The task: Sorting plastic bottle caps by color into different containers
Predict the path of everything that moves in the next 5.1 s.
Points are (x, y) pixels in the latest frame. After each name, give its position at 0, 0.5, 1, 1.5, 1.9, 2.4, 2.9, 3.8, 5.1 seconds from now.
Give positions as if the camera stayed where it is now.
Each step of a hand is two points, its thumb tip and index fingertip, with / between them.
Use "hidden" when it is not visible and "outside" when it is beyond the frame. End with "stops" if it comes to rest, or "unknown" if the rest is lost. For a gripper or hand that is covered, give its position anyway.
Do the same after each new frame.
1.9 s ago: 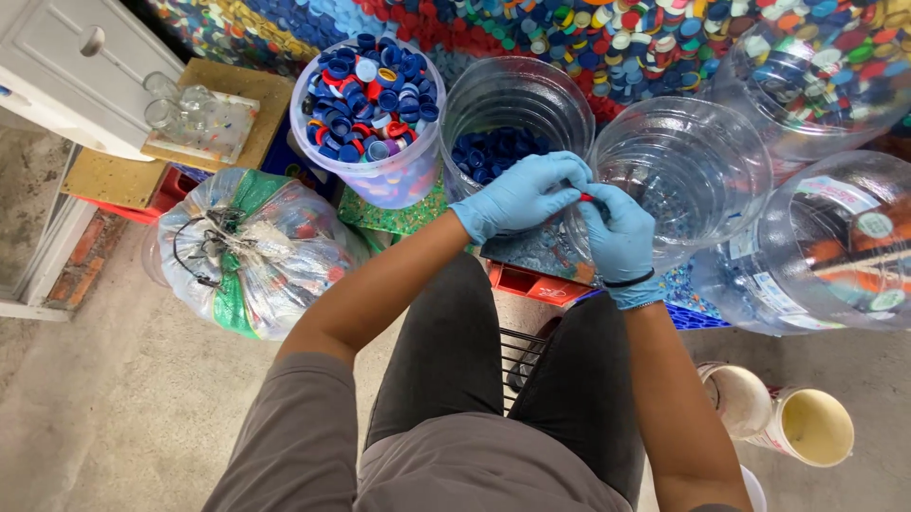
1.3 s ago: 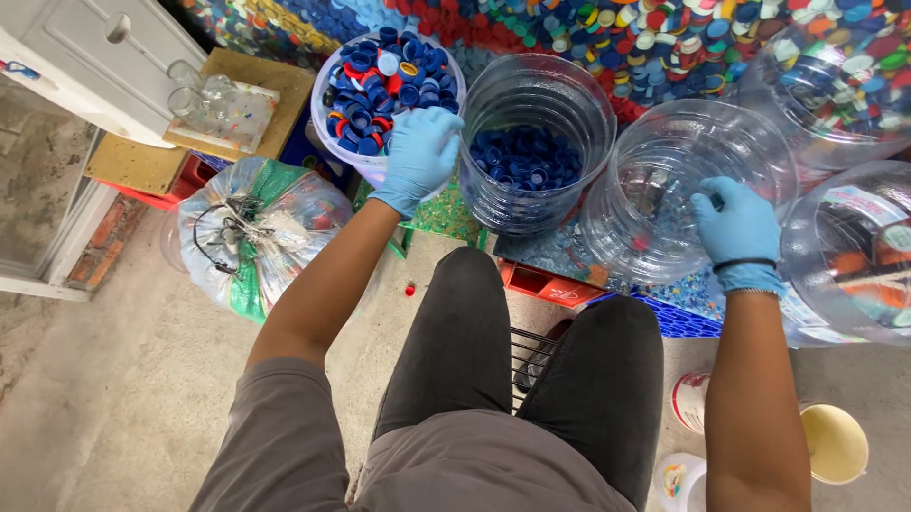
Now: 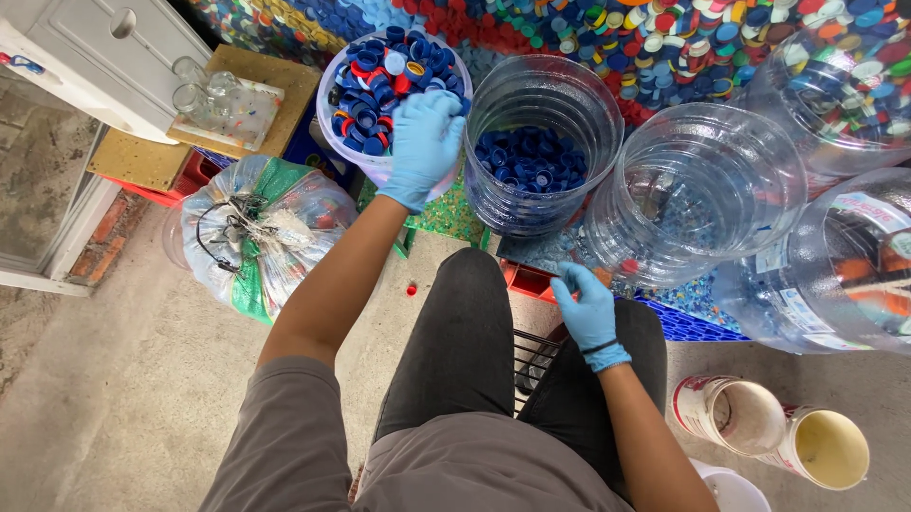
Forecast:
handful of blue bottle caps: hidden hidden hidden hidden (511, 115) (544, 151) hidden hidden hidden
left hand: (463, 122)/(460, 114) (531, 166)/(529, 159) (443, 121)/(457, 87) (456, 112)/(456, 106) (505, 130)/(514, 118) (533, 162)/(549, 145) (439, 115)/(437, 86) (436, 113)/(427, 110) (436, 113)/(433, 101)
right hand: (555, 281)/(560, 266) (562, 211)/(567, 185) (555, 294)/(556, 277) (552, 294)/(552, 279) (554, 220)/(558, 207) (564, 186)/(569, 164) (557, 202)/(560, 187) (615, 209)/(619, 195) (639, 213)/(640, 212)

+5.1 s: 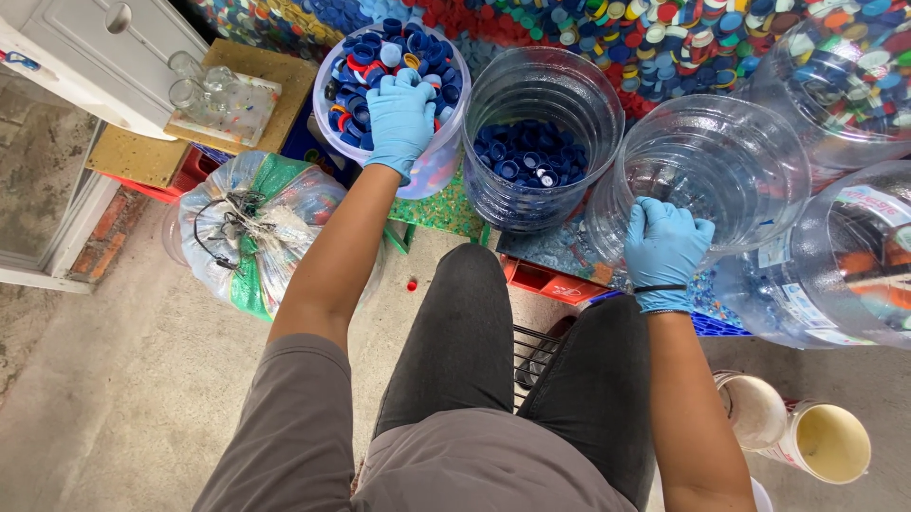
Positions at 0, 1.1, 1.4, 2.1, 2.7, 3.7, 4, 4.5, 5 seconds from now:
left hand: (431, 106)/(428, 94) (515, 141)/(519, 126) (424, 108)/(420, 87) (391, 107)/(379, 93) (397, 92)/(395, 98) (394, 97)/(395, 88) (393, 104)/(393, 86) (423, 110)/(420, 91) (431, 106)/(428, 100)

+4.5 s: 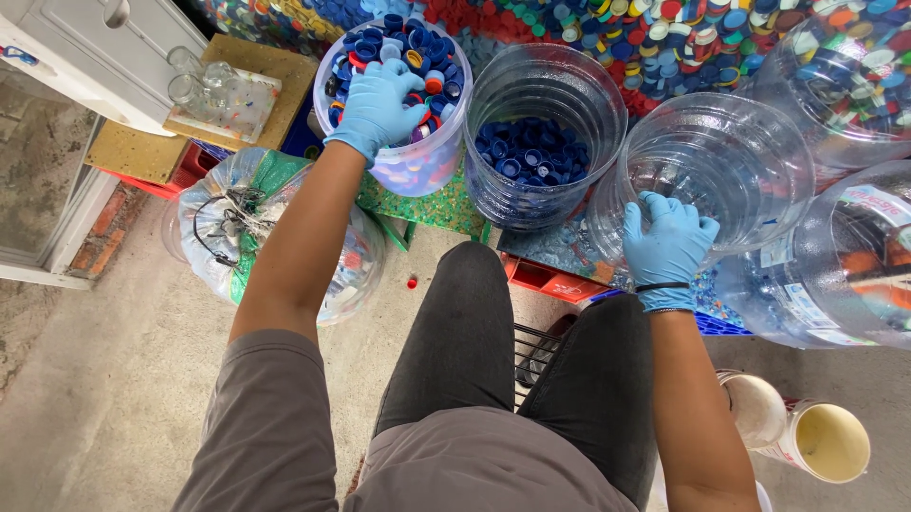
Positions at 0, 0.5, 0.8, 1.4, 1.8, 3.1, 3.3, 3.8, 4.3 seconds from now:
handful of blue bottle caps: hidden (436, 83) (467, 94) hidden hidden hidden hidden hidden hidden
handful of blue bottle caps: hidden hidden hidden hidden hidden (540, 104) (553, 121) hidden hidden
left hand: (426, 108)/(422, 90) (433, 104)/(431, 98) (465, 99)/(470, 93) (526, 144)/(539, 122) (442, 102)/(450, 68) (540, 101)/(545, 93) (564, 124)/(563, 109) (420, 105)/(420, 90) (360, 103)/(339, 112)

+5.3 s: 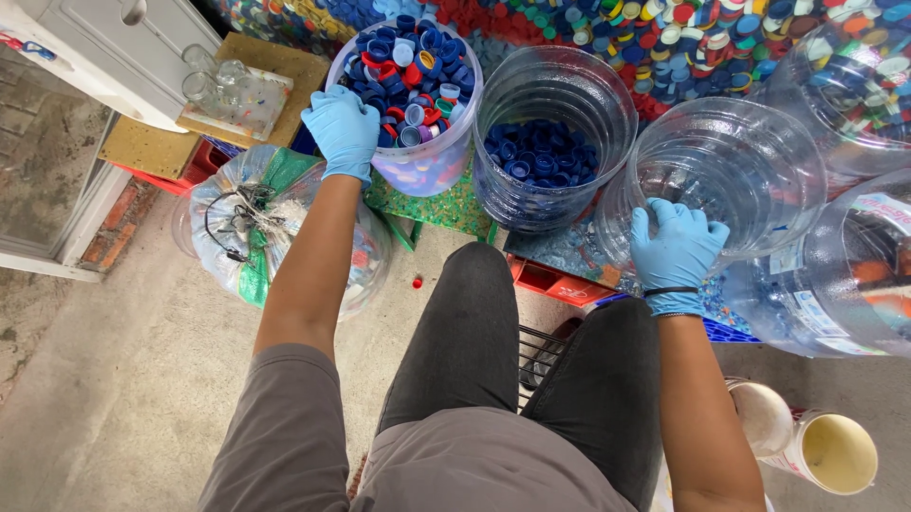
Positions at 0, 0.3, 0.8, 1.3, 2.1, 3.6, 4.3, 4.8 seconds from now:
left hand: (363, 106)/(345, 108) (371, 95)/(364, 101) (538, 124)/(522, 126) (440, 105)/(439, 97) (435, 120)/(426, 116) (677, 210)/(709, 176) (416, 111)/(415, 96) (393, 117)/(389, 111)
right hand: (640, 208)/(650, 205) (640, 208)/(651, 204) (640, 208)/(651, 204) (639, 209)/(651, 202) (638, 208)/(649, 203) (703, 198)/(722, 168) (607, 199)/(611, 183) (557, 218)/(559, 201)

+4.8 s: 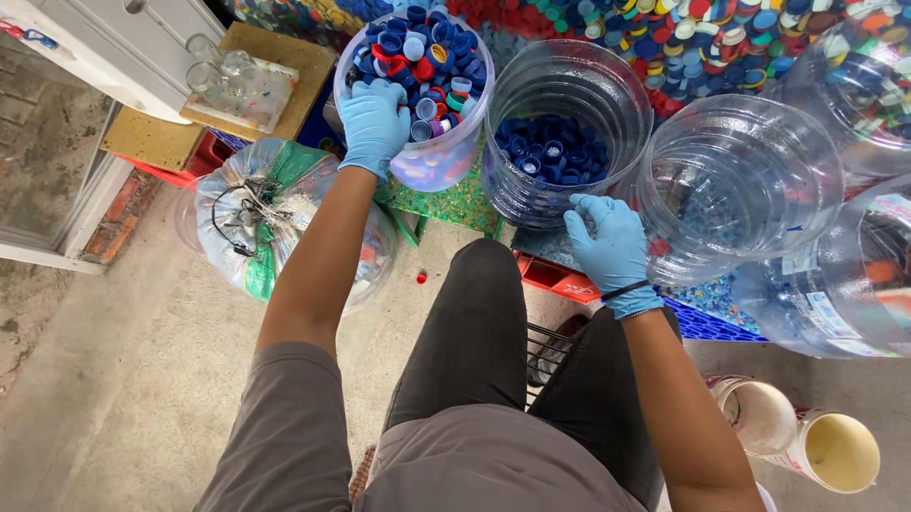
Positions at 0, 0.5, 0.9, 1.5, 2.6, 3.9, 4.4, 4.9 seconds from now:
red bottle cap: hidden hidden (469, 109) (666, 159) hidden hidden (681, 253) hidden
red bottle cap: hidden hidden hidden hidden hidden (603, 154) (666, 187) (666, 187)
red bottle cap: hidden hidden hidden (389, 111) (389, 111) (389, 111) (389, 111) (367, 105)
left hand: (403, 111)/(400, 105) (403, 113)/(391, 97) (473, 123)/(469, 112) (646, 184)/(653, 164) (400, 125)/(392, 124) (613, 161)/(628, 139) (581, 165)/(597, 140) (357, 113)/(356, 104)
right hand: (571, 216)/(573, 198) (552, 208)/(553, 192) (527, 180)/(528, 170) (657, 167)/(664, 163) (641, 195)/(644, 184) (616, 158)/(624, 147) (726, 209)/(737, 197) (703, 201)/(705, 190)

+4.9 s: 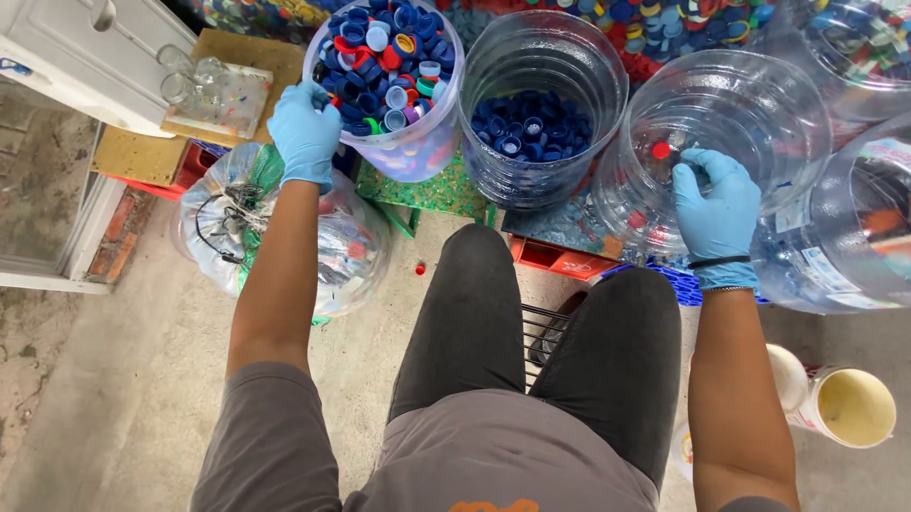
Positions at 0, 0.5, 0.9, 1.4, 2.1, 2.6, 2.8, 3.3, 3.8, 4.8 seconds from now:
red bottle cap: (335, 101) (340, 94) (537, 115) (693, 143) (618, 198) stops
red bottle cap: hidden hidden hidden hidden hidden hidden hidden (363, 69) (355, 63) (703, 133)
left hand: (328, 110)/(326, 101) (337, 94)/(335, 91) (533, 118)/(537, 97) (591, 145)/(596, 126) (351, 108)/(349, 89) (361, 72)/(356, 57) (365, 76)/(362, 74) (366, 83)/(364, 80) (358, 72)/(357, 71) (602, 161)/(614, 132)
right hand: (683, 167)/(684, 155) (632, 175)/(632, 163) (558, 158)/(570, 128) (687, 146)/(689, 133) (691, 162)/(689, 151) (637, 170)/(633, 159) (621, 172)/(620, 162) (531, 173)/(529, 161) (516, 172)/(515, 159) (697, 135)/(701, 117)

